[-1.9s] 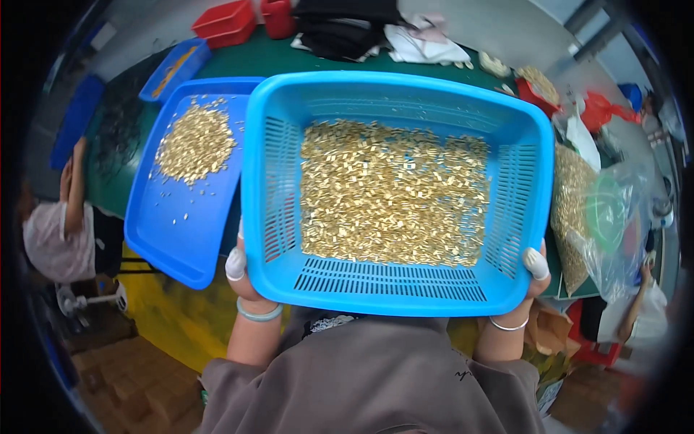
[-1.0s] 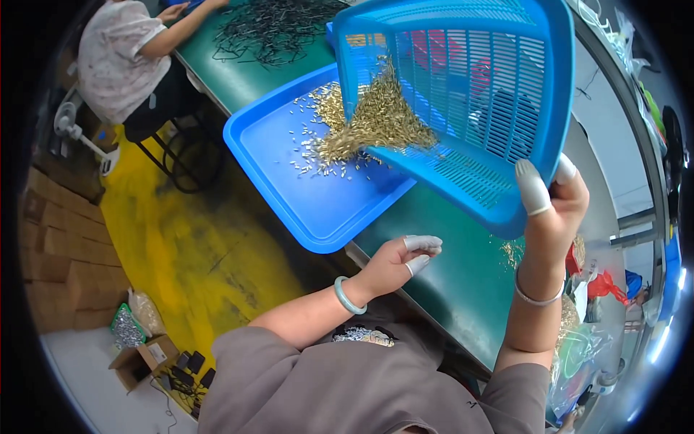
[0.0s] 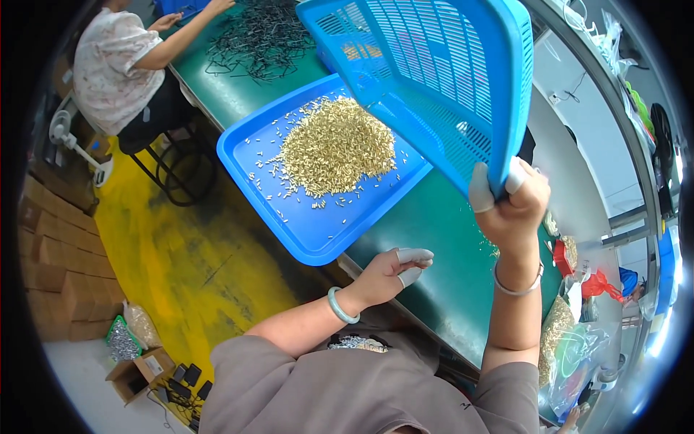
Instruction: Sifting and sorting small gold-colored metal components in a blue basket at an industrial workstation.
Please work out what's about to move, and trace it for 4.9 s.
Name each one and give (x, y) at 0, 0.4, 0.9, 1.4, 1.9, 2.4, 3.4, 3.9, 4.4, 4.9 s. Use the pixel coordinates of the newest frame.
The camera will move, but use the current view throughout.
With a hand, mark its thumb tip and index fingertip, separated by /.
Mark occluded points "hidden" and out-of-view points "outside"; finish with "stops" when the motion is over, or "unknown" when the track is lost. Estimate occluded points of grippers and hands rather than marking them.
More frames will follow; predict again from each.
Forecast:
light blue slotted plastic basket: (434, 81) (462, 96) (463, 125) (460, 127) (462, 125) (455, 129) (419, 130) (465, 128) (450, 132) (469, 130)
left hand: (417, 273)/(431, 257) (415, 254)/(422, 211) (391, 60)/(336, 20) (391, 57)/(341, 14) (390, 53)/(343, 11) (393, 57)/(344, 14) (389, 59)/(343, 13) (394, 58)/(370, 24) (385, 60)/(344, 23) (386, 69)/(370, 36)
right hand: (482, 168)/(499, 193) (505, 178)/(511, 194) (502, 212)/(502, 219) (485, 223)/(490, 241) (487, 219)/(494, 239) (479, 223)/(495, 250) unknown

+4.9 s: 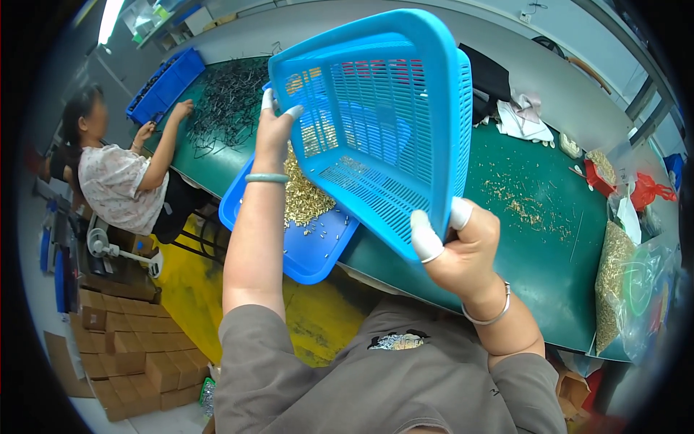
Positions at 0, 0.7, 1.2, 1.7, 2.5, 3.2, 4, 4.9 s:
light blue slotted plastic basket: (377, 128) (384, 129) (389, 129) (385, 131) (400, 138) (395, 139) (441, 148) (346, 138)
left hand: (305, 109)/(284, 87) (305, 138)/(299, 115) (311, 145)/(307, 121) (315, 144)/(302, 113) (318, 154)/(299, 111) (309, 141)/(294, 112) (313, 141)/(315, 101) (248, 186)/(239, 137)
right hand: (413, 221)/(441, 241) (419, 224)/(444, 245) (426, 223)/(448, 240) (424, 228)/(449, 245) (432, 235)/(456, 251) (417, 243)/(442, 258) (567, 177)/(553, 165) (444, 162)/(444, 155)

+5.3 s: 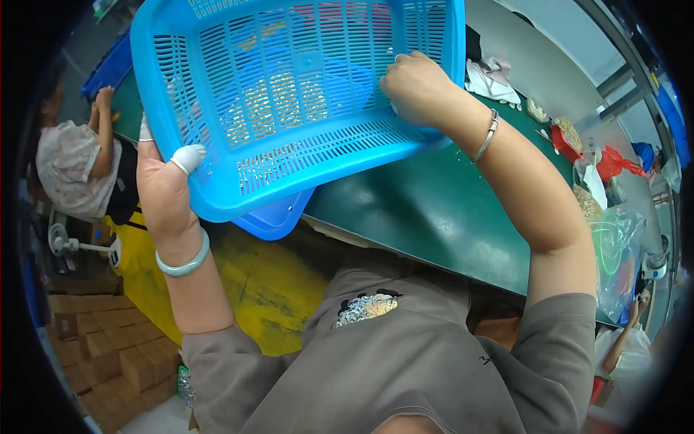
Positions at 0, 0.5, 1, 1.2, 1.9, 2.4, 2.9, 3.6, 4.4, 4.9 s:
light blue slotted plastic basket: (298, 87) (259, 100) (193, 98) (194, 95) (456, 168) (482, 189) (484, 193) (481, 190) (488, 189) (488, 192)
round green plastic colander: (607, 244) (607, 244) (607, 244) (607, 244) (607, 244) (618, 212) (635, 213) (619, 211) (629, 226) (645, 246)
left hand: (197, 147)/(178, 93) (174, 170)/(141, 114) (139, 159)/(115, 127) (141, 155)/(122, 123) (354, 173)/(357, 131) (420, 185)/(421, 144) (432, 181)/(427, 140) (424, 181)/(421, 141) (433, 185)/(431, 144) (424, 187)/(427, 144)
right hand: (402, 95)/(399, 94) (363, 91)/(362, 86) (323, 148)/(321, 142) (339, 140)/(337, 135) (636, 239)/(641, 233) (611, 224)/(613, 227) (628, 223)/(635, 213) (611, 210)/(612, 212) (617, 236)/(617, 229) (631, 261)/(632, 251)

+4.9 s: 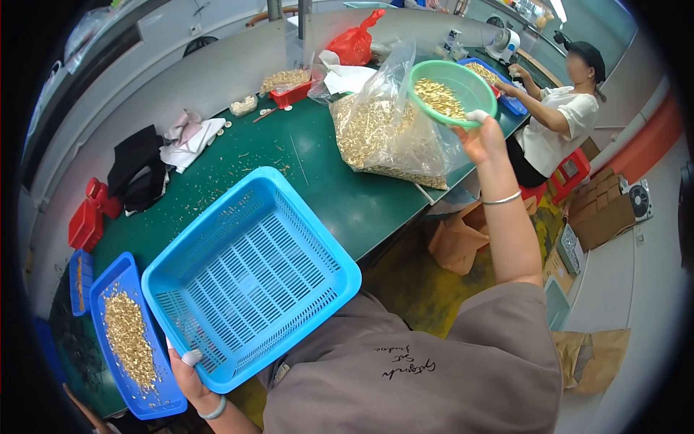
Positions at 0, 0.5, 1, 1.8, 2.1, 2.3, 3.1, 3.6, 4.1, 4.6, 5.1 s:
light blue slotted plastic basket: (252, 280) (249, 296) (246, 318) (247, 309) (249, 307) (251, 304) (224, 282) (214, 270) (227, 252) (217, 243) (211, 231)
round green plastic colander: (452, 92) (330, 176) (229, 272) (344, 158) (481, 108) (433, 116) (398, 135) stops
left hand: (197, 356)/(181, 319) (202, 361)/(183, 326) (207, 369)/(184, 332) (204, 366)/(183, 330) (204, 366)/(183, 331) (205, 363)/(184, 329) (164, 335)/(162, 302) (149, 309)/(153, 276) (160, 304)/(158, 273) (156, 309)/(155, 283) (140, 303)/(142, 277)
right hand: (468, 113)/(463, 100) (435, 160)/(416, 129) (286, 271)/(258, 215) (405, 188)/(407, 146) (492, 129)/(504, 108) (461, 136)/(465, 124) (305, 223)/(295, 208) (294, 197)/(282, 187) (294, 193)/(276, 185) (317, 184)/(292, 202) (261, 250)/(252, 259)

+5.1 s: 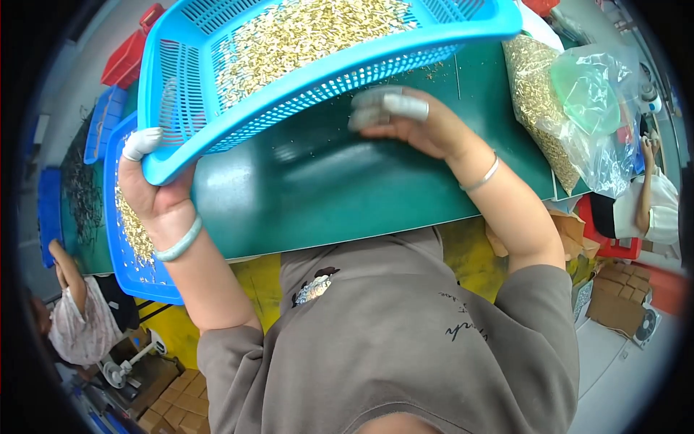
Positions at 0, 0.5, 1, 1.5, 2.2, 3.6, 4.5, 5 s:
light blue slotted plastic basket: (309, 54) (321, 58) (321, 68) (334, 104) (309, 125) (369, 91) (359, 100) (308, 98)
left hand: (150, 135)/(168, 97) (144, 148)/(160, 109) (166, 153)/(179, 112) (180, 179)/(192, 118) (180, 204)/(194, 135) (205, 160)/(215, 105) (215, 166)/(219, 110) (160, 179)/(170, 135)
right hand: (382, 105)/(352, 112) (408, 90)/(389, 90) (496, 33)/(456, 11) (502, 99)/(471, 60) (502, 132)/(472, 91) (526, 96)/(489, 61) (536, 82)/(497, 56) (461, 159)/(426, 150)

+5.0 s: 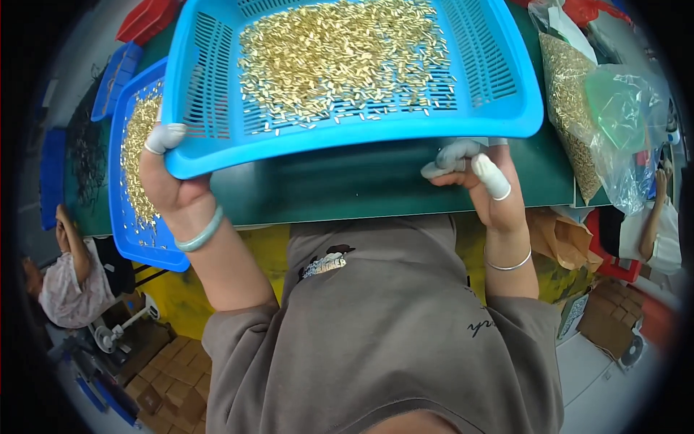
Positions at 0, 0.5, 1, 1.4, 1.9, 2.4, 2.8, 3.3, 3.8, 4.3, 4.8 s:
light blue slotted plastic basket: (347, 65) (354, 84) (343, 84) (393, 130) (371, 94) (387, 81) (371, 97) (372, 97) (391, 70) (373, 81) (360, 86)
left hand: (175, 133)/(190, 88) (183, 147)/(198, 105) (180, 147)/(196, 105) (187, 199)/(189, 126) (207, 214)/(198, 131) (186, 210)/(195, 135) (190, 194)/(200, 137) (194, 192)/(198, 130) (199, 190)/(204, 118) (204, 205)/(203, 130) (207, 212)/(206, 128)
right hand: (498, 149)/(463, 134) (351, 229)/(338, 214) (419, 181)/(401, 173) (577, 144)/(550, 100) (561, 152)/(543, 99) (556, 154)/(540, 99) unknown

